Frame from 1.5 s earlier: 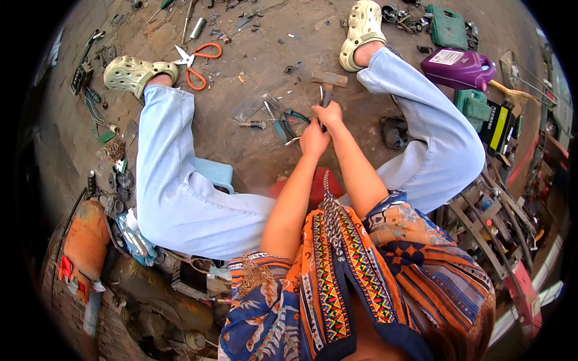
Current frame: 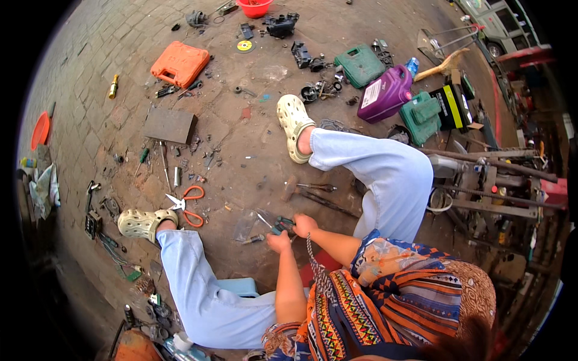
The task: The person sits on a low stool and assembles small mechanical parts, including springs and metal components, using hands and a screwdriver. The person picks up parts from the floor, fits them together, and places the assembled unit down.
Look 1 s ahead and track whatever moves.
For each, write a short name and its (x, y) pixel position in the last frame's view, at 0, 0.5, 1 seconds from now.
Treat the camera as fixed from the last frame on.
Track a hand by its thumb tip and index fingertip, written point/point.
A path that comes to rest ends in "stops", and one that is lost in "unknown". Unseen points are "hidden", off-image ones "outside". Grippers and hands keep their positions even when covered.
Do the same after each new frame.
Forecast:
teal-handled screwdriver: (270, 226) (258, 224) (238, 222)
left hand: (284, 231)/(275, 234) (268, 223)/(275, 222) (247, 225)/(254, 222)
right hand: (294, 227)/(297, 221) (273, 221)/(279, 224) (262, 228)/(266, 230)

